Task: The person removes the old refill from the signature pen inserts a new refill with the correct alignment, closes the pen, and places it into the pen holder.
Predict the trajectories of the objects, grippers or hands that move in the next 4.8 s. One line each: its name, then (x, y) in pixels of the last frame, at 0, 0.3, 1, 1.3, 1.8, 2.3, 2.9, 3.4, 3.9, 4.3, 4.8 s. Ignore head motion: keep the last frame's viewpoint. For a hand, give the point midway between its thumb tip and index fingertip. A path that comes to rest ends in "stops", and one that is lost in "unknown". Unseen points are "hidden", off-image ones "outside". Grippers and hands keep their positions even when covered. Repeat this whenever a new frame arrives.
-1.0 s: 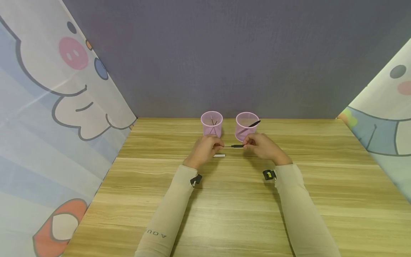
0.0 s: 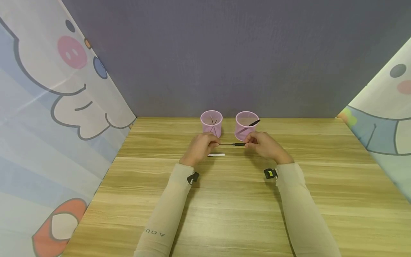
thin pen refill: (229, 144) (228, 144) (226, 144) (226, 143) (224, 143) (223, 143) (222, 142) (220, 144) (216, 147) (213, 149) (211, 149)
left hand: (219, 145) (219, 145) (217, 145) (216, 144) (214, 144) (213, 144) (212, 144) (209, 145) (207, 148) (205, 150) (203, 152)

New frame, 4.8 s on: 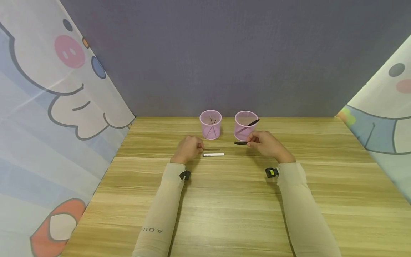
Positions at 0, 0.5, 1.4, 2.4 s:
left hand: (202, 151) (202, 151) (203, 134) (214, 118)

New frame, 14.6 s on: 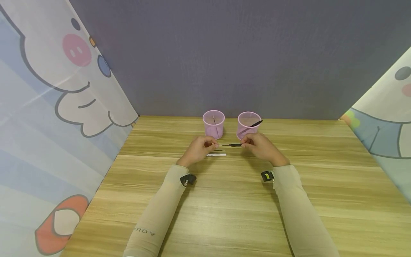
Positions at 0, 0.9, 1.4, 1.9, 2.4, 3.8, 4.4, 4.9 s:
white pen barrel: (216, 155) (216, 155) (216, 154) (217, 156) (218, 155) (214, 142) stops
left hand: (218, 148) (212, 150) (209, 157) (208, 158) (209, 158) (204, 147) stops
right hand: (243, 147) (245, 145) (246, 144) (246, 145) (247, 145) (250, 141) stops

